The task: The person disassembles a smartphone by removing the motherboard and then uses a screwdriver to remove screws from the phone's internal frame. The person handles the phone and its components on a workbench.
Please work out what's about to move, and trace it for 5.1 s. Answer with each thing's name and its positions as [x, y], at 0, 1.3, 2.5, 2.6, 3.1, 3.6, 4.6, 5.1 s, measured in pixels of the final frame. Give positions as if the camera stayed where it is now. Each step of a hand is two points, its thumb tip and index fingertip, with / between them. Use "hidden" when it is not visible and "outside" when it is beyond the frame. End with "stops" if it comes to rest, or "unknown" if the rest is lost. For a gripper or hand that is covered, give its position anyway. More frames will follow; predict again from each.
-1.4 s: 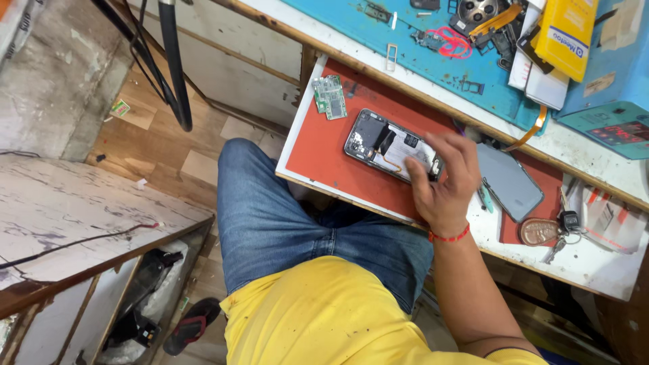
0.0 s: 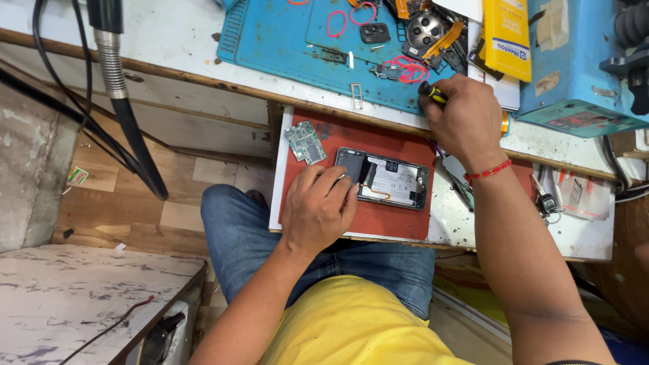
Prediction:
yellow and black screwdriver: [434, 93] [368, 147] [420, 131] [410, 133] [409, 141] [403, 143] [398, 147] [400, 148]
left hand: [354, 189]/[348, 180] [363, 207]/[360, 186] [370, 204]/[362, 183] stops
right hand: [423, 99]/[431, 93] [363, 155]/[365, 146] [414, 136]/[419, 115] [402, 141]/[425, 111] [389, 149]/[435, 138] [387, 152]/[430, 139] [382, 155]/[425, 143] [384, 155]/[427, 146]

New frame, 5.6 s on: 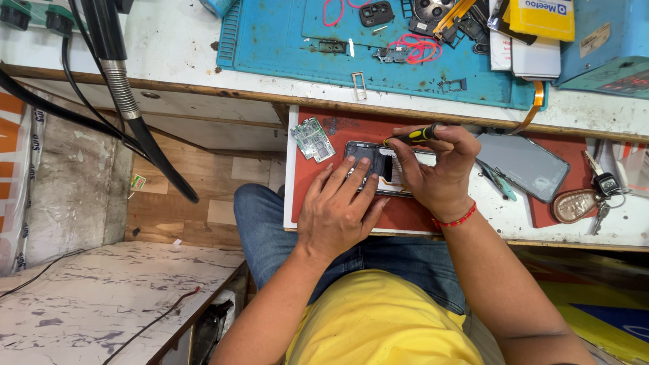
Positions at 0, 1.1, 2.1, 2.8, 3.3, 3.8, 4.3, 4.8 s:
yellow and black screwdriver: [409, 137] [390, 132] [386, 112] [438, 82] [450, 70] [436, 67] [437, 68] [440, 70]
left hand: [383, 199]/[373, 179] [380, 199]/[371, 178] [365, 196]/[353, 181] [362, 197]/[350, 183] [362, 200]/[351, 187] [343, 203]/[335, 193] [346, 206]/[338, 198] [347, 208]/[339, 201]
right hand: [394, 145]/[435, 131] [382, 142]/[409, 122] [377, 131]/[382, 102] [441, 85]/[454, 58] [444, 78]/[440, 72] [434, 73]/[438, 70] [432, 75]/[435, 73] [434, 76]/[453, 69]

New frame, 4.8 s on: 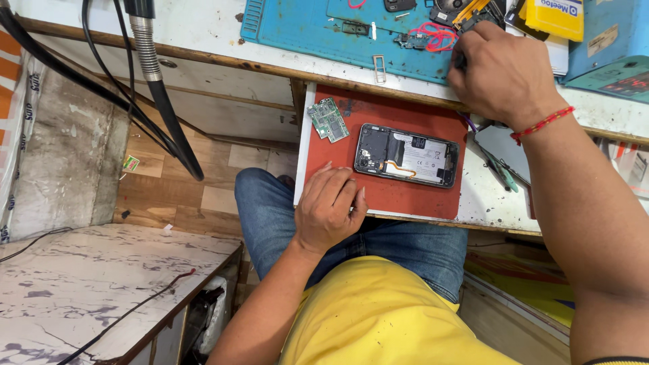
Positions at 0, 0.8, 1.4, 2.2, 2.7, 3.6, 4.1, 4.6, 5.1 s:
yellow and black screwdriver: [459, 61] [387, 164] [403, 150] [427, 134] [407, 145] [400, 149] [381, 161] hidden hidden
left hand: [361, 189]/[354, 181] [363, 191]/[361, 178] [365, 197]/[361, 177] [362, 198]/[361, 168] stops
right hand: [453, 66]/[472, 60] [390, 167]/[385, 156] [376, 172]/[361, 163] [433, 122]/[429, 115] [393, 155]/[437, 133] [389, 157]/[427, 141] [369, 169]/[397, 158] [368, 172]/[356, 148] [362, 161]/[362, 136]

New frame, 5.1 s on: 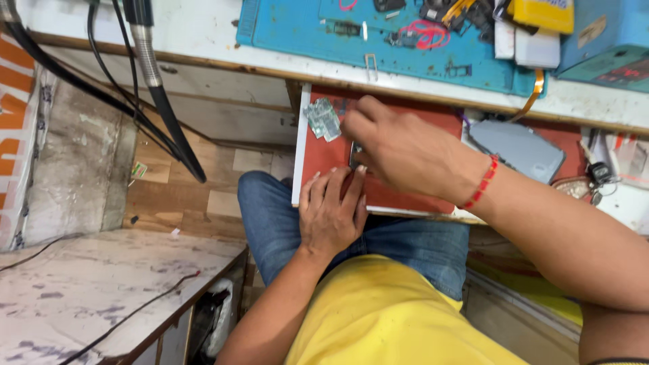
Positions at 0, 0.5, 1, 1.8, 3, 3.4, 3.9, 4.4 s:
right hand: [362, 159]/[361, 134] [360, 159]/[362, 136] [371, 211]/[390, 191] [473, 84]/[471, 77] [443, 67]/[442, 66] [431, 91]/[435, 85] [368, 143]/[368, 136] [390, 135]/[386, 124]

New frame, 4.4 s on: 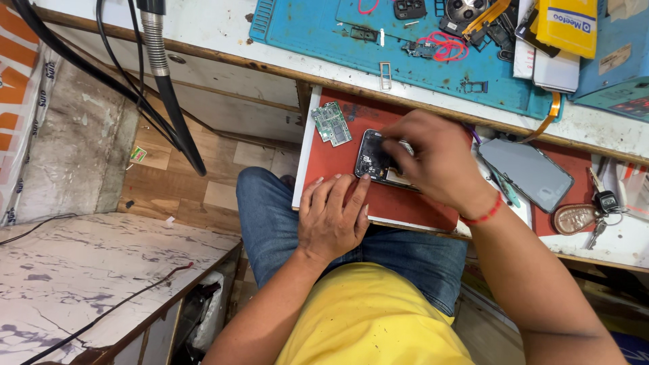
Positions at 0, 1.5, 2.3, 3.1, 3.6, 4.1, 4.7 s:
right hand: [395, 148]/[392, 137] [402, 148]/[446, 138] [401, 147]/[444, 138] [399, 148]/[442, 139] [398, 147]/[441, 138] [396, 148]/[438, 138] [394, 149]/[435, 140]

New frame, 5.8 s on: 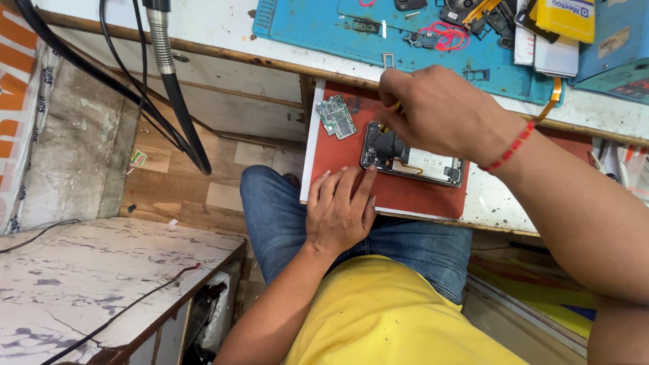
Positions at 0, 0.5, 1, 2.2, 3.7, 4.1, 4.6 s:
yellow and black screwdriver: [390, 115] [394, 119] [555, 30] [414, 135] [437, 127] [436, 135] [435, 137]
left hand: [372, 196]/[372, 164] [372, 197]/[372, 165] [374, 178]/[361, 144] [372, 177]/[360, 148] [380, 184]/[376, 151] stops
right hand: [384, 123]/[385, 105] [381, 127]/[386, 103] [518, 41]/[533, 15] [409, 143]/[412, 132] [441, 128]/[457, 111] [423, 142]/[471, 127] [420, 144]/[464, 132]

